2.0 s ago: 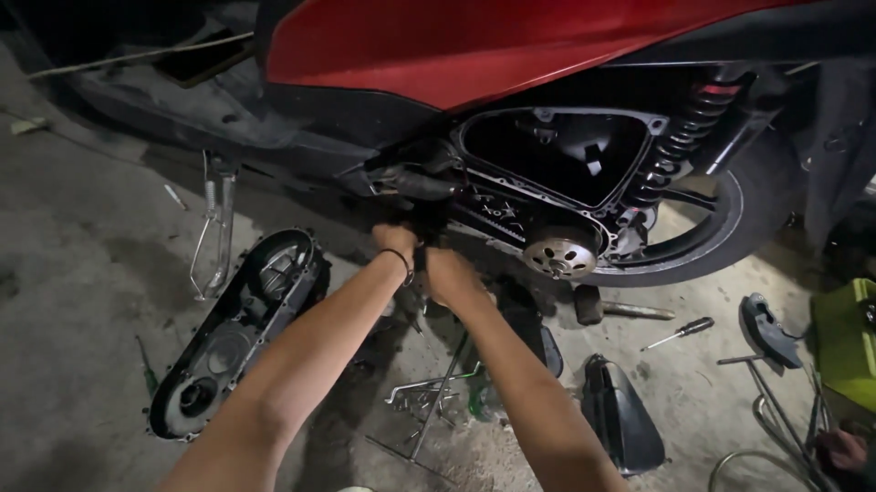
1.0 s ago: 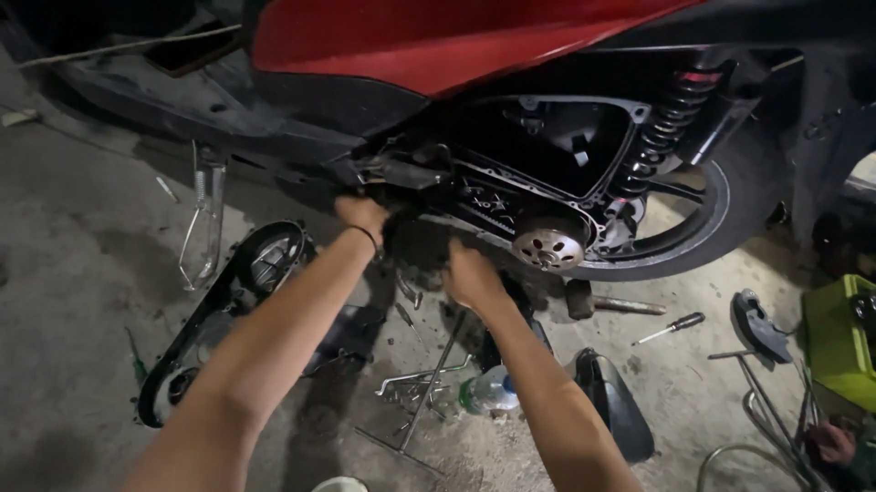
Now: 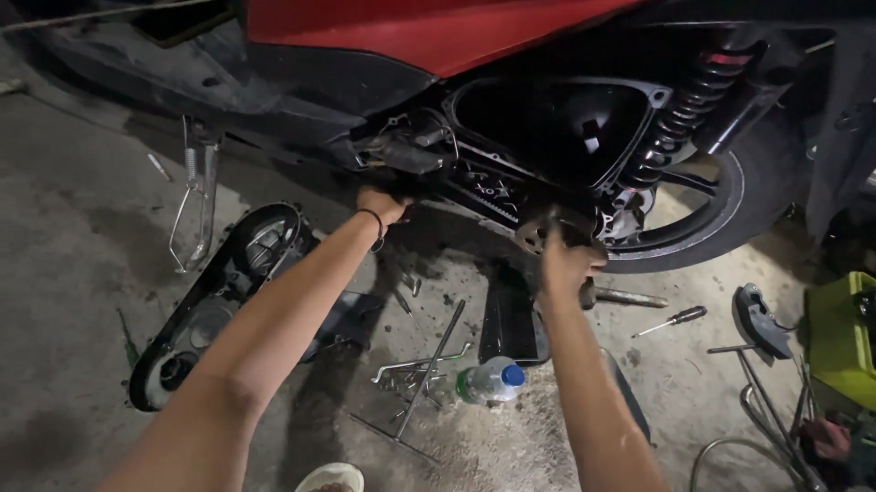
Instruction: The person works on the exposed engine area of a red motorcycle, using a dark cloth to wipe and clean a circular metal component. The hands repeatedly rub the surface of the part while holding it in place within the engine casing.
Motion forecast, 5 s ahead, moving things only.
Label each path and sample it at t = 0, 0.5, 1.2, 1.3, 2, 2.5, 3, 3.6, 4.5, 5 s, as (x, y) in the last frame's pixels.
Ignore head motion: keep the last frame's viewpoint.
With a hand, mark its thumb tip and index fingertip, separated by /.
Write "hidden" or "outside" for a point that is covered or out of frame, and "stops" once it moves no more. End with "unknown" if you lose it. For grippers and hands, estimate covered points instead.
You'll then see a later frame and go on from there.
dark cleaning cloth: (393, 184) (391, 183) (404, 189) (405, 188) (407, 191) (426, 207) (427, 202) (418, 200) (452, 217) (493, 226)
left hand: (422, 204)/(404, 198) (419, 191)/(403, 187) (411, 191)/(399, 190) (410, 192)/(398, 192) (410, 190)/(402, 190) (439, 213)/(433, 212) (438, 219)/(433, 216) (419, 226)/(419, 221) (464, 222)/(456, 225) (498, 240)/(499, 234)
right hand: (543, 231)/(595, 254) (545, 229)/(598, 239) (440, 227)/(437, 208) (436, 228)/(436, 207) (433, 225)/(439, 203) (453, 230)/(469, 217) (443, 253)/(441, 231) (429, 224)/(428, 220) (481, 234)/(482, 220) (500, 259)/(508, 224)

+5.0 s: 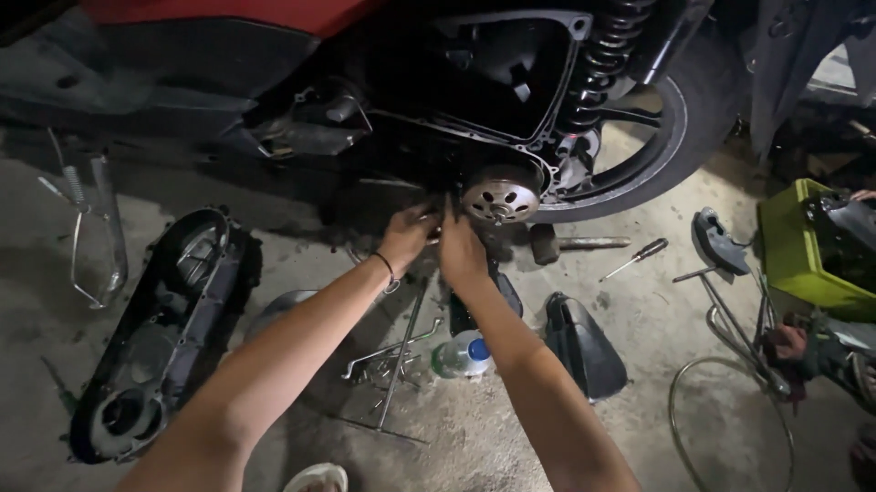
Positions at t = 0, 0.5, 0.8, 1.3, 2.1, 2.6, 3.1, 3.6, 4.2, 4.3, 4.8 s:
dark cleaning cloth: (438, 202) (460, 222) (464, 226) (475, 229) (543, 225) (572, 226) (525, 240) (451, 228) (417, 220) (420, 221) (421, 233)
left hand: (445, 217)/(446, 210) (470, 223)/(466, 210) (470, 229)/(470, 210) (471, 233)/(476, 220) (479, 227)/(473, 211) (464, 202)/(457, 199) (464, 210)/(463, 211) (415, 210)/(404, 208) (409, 203)/(396, 198) (411, 197)/(392, 193) (397, 198)/(373, 193)
right hand: (452, 236)/(454, 197) (466, 217)/(472, 216) (465, 217)/(473, 222) (479, 228)/(482, 227) (561, 202)/(563, 198) (584, 220)/(579, 216) (531, 241)/(540, 228) (480, 240)/(487, 229) (428, 233)/(446, 223) (429, 237)/(447, 228) (424, 259)/(430, 249)

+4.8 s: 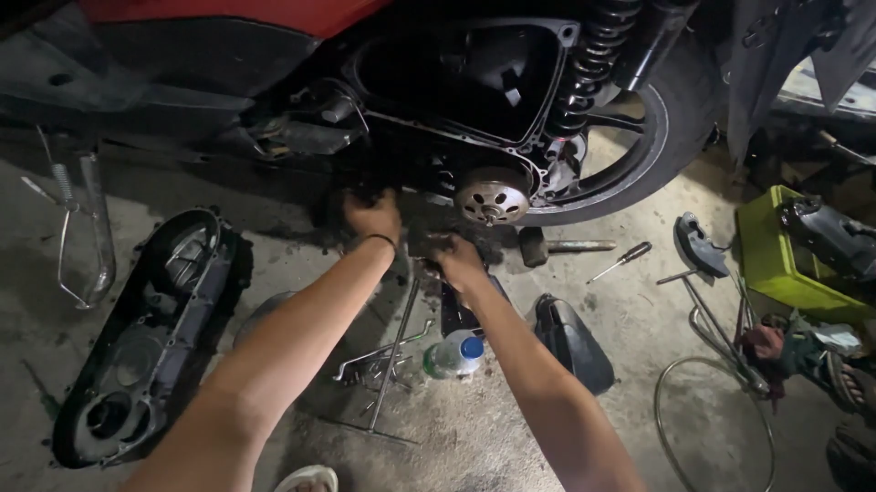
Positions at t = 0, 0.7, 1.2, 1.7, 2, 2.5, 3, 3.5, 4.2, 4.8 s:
dark cleaning cloth: (415, 227) (468, 233) (461, 222) (457, 219) (465, 224) (466, 222) (476, 226) (480, 227) (496, 233) (524, 176)
left hand: (391, 194)/(367, 188) (449, 197)/(444, 198) (449, 208)/(449, 202) (438, 219)/(426, 203) (458, 216)/(423, 197) (447, 201)/(418, 188) (447, 207)/(416, 190) (457, 215)/(426, 187) (462, 225)/(448, 195) (451, 204)/(445, 186)
right hand: (419, 251)/(424, 242) (465, 239)/(465, 236) (456, 216)/(466, 227) (462, 216)/(470, 223) (472, 223)/(469, 225) (481, 228)/(483, 223) (498, 226)/(495, 222) (505, 210)/(501, 214) (531, 212)/(535, 210) (517, 169)/(526, 169)

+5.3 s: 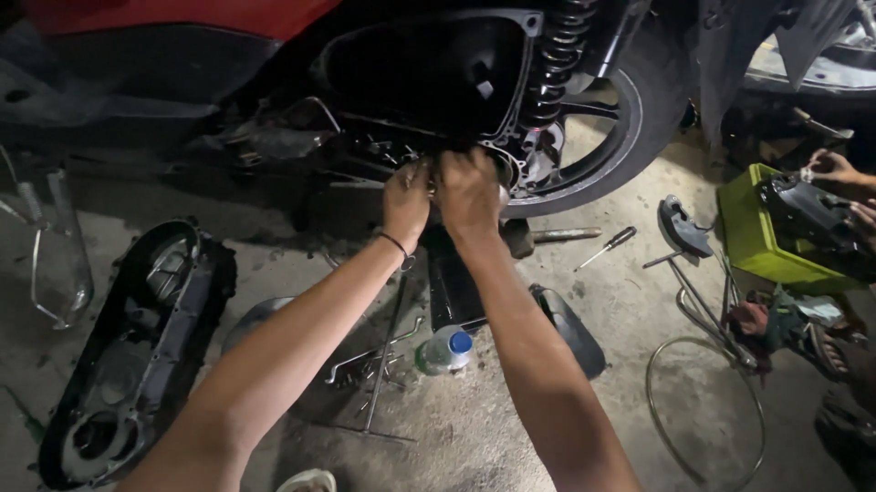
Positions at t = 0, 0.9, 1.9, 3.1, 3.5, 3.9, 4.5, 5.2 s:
dark cleaning cloth: (445, 157) (468, 165) (418, 172) (474, 159) (479, 161) (482, 158) (525, 178) (481, 233)
left hand: (425, 166)/(437, 173) (433, 178)/(428, 159) (389, 142)/(383, 152) (441, 154)/(452, 158) (458, 157)/(467, 150) (462, 152)/(480, 153) (419, 175)/(427, 178) (417, 201)/(422, 210)
right hand: (441, 175)/(444, 165) (503, 194)/(513, 167) (430, 211)/(422, 177) (474, 161)/(495, 157) (469, 164)/(494, 157) (476, 165)/(500, 156) (514, 179)/(523, 176) (519, 198)/(521, 199)

